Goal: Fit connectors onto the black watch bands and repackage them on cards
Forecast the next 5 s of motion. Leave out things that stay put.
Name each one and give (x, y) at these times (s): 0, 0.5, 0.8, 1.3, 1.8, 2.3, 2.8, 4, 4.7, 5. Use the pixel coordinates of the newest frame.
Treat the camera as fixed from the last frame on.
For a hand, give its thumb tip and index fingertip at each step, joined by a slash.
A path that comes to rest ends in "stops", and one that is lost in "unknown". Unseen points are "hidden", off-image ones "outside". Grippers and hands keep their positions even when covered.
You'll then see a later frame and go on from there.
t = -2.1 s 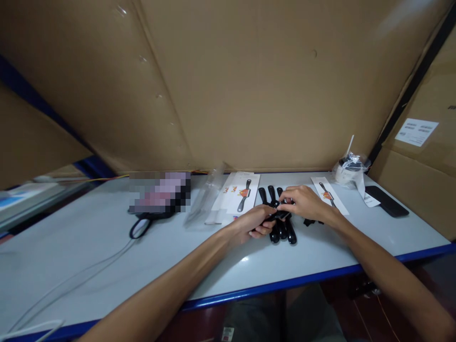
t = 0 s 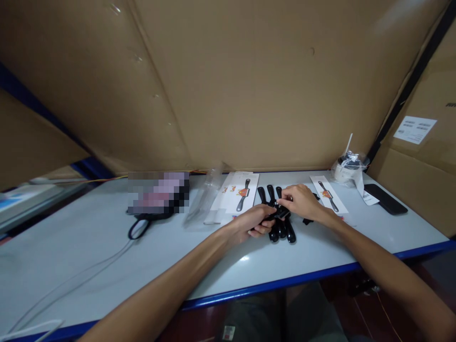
right hand: (279, 200)/(285, 206) (276, 199)/(284, 209) (280, 195)/(291, 206) (279, 195)/(291, 206) (277, 199)/(288, 212) (282, 204)/(282, 206) (278, 200)/(287, 211) (280, 197)/(286, 206) (289, 205)/(284, 203) (288, 205)/(286, 203)

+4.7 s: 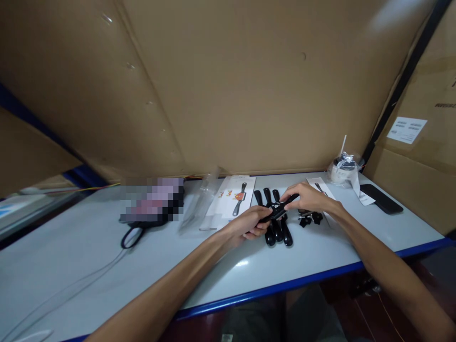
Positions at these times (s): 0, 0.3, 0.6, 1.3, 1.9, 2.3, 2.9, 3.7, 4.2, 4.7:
black watch band: (277, 209) (276, 209) (276, 209) (276, 209) (275, 208) (273, 208) (271, 204) (267, 204) stops
left hand: (276, 209)/(277, 218) (273, 208)/(276, 217) (273, 209)/(275, 217) (276, 208)/(263, 217) (275, 208)/(263, 217) (274, 206)/(261, 215) (273, 206)/(263, 214) (266, 205)/(254, 213) (265, 206)/(251, 213) (263, 204)/(247, 212)
right hand: (286, 207)/(280, 206) (285, 207)/(282, 206) (284, 207)/(281, 205) (284, 213)/(272, 202) (282, 213)/(272, 202) (280, 211)/(272, 199) (277, 207)/(268, 196) (273, 207)/(271, 200) (271, 206)/(266, 198) (270, 205)/(265, 196)

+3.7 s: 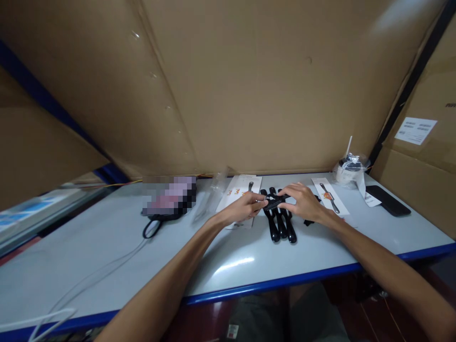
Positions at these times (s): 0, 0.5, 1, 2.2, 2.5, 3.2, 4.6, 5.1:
black watch band: (273, 202) (272, 202) (271, 202) (273, 201) (276, 194) (275, 195) (285, 171) (309, 182)
left hand: (272, 204)/(260, 210) (270, 204)/(258, 210) (269, 202)/(254, 209) (270, 202)/(256, 209) (272, 198)/(266, 208) (270, 201)/(268, 202) (276, 188)/(278, 191) (266, 188)/(266, 192)
right hand: (278, 205)/(277, 199) (276, 205)/(272, 197) (275, 203)/(271, 195) (286, 185)/(281, 191) (279, 193)/(282, 197) (275, 199)/(280, 200) (292, 180)/(293, 187) (313, 188)/(316, 189)

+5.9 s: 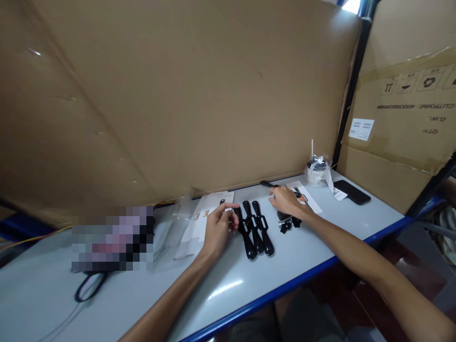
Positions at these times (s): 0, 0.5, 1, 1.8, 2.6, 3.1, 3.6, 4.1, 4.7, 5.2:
black watch band: (261, 224) (263, 222) (266, 208) (228, 204) (225, 207) (236, 209) (238, 209) (237, 209) (232, 209) (227, 211)
square metal connector plate: (283, 216) (283, 216) (283, 216) hidden (264, 206) (264, 206) (264, 206) (264, 206) (261, 208) (258, 205)
left hand: (234, 213)/(239, 207) (233, 212)/(238, 208) (243, 205)/(243, 201) (233, 209)/(235, 213) (235, 209)/(239, 210) (243, 214)/(245, 215) (243, 213)/(245, 215) (242, 213)/(244, 215) (241, 209)/(243, 214) (232, 206)/(239, 215)
right hand: (271, 198)/(270, 196) (253, 208)/(255, 205) (260, 185)/(260, 182) unknown

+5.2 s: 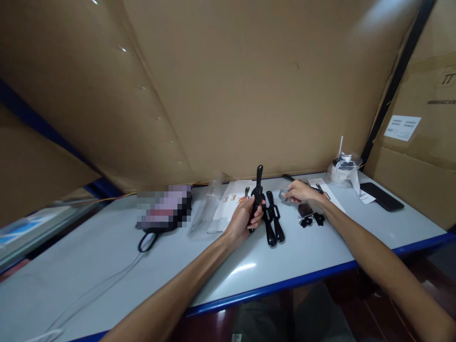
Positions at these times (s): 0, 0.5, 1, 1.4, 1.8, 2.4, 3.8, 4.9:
black watch band: (257, 197) (262, 196) (265, 198) (266, 199) (265, 198) (267, 199) (275, 210) (273, 207)
square metal connector plate: (284, 196) (269, 200) (265, 198) (265, 197) (264, 197) (265, 197) (275, 209) hidden
small black connector cap: hidden hidden hidden hidden hidden (309, 197) (280, 196) (272, 205)
left hand: (259, 194)/(264, 203) (263, 193)/(264, 209) (269, 197)/(265, 210) (269, 198)/(266, 210) (269, 197)/(264, 211) (271, 199)/(266, 212) (274, 206)/(274, 223) (276, 208)/(272, 218)
right hand: (282, 197)/(289, 199) (270, 200)/(277, 203) (269, 198)/(275, 203) (270, 199)/(276, 203) (278, 189)/(279, 193) (311, 201)/(316, 199) (282, 192)/(280, 190) (283, 180)/(280, 181)

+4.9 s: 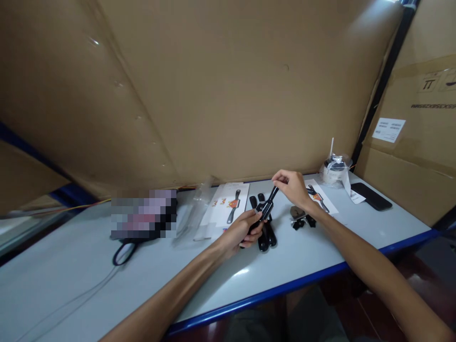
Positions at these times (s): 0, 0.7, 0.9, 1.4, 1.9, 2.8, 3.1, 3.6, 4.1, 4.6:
square metal connector plate: (296, 212) (296, 212) (296, 210) (292, 209) (292, 205) (287, 197) (284, 199) (284, 199) (284, 199) hidden
small silver screw: hidden hidden hidden hidden hidden hidden hidden hidden (288, 192) (263, 205)
right hand: (274, 182)/(271, 183) (303, 208)/(298, 202) (302, 216)/(294, 206) (298, 214)/(290, 205) (295, 214)/(294, 202) (283, 198)/(285, 197) (292, 197)/(291, 196) (300, 202)/(297, 203) (292, 194)/(289, 194) (265, 201)/(266, 197)

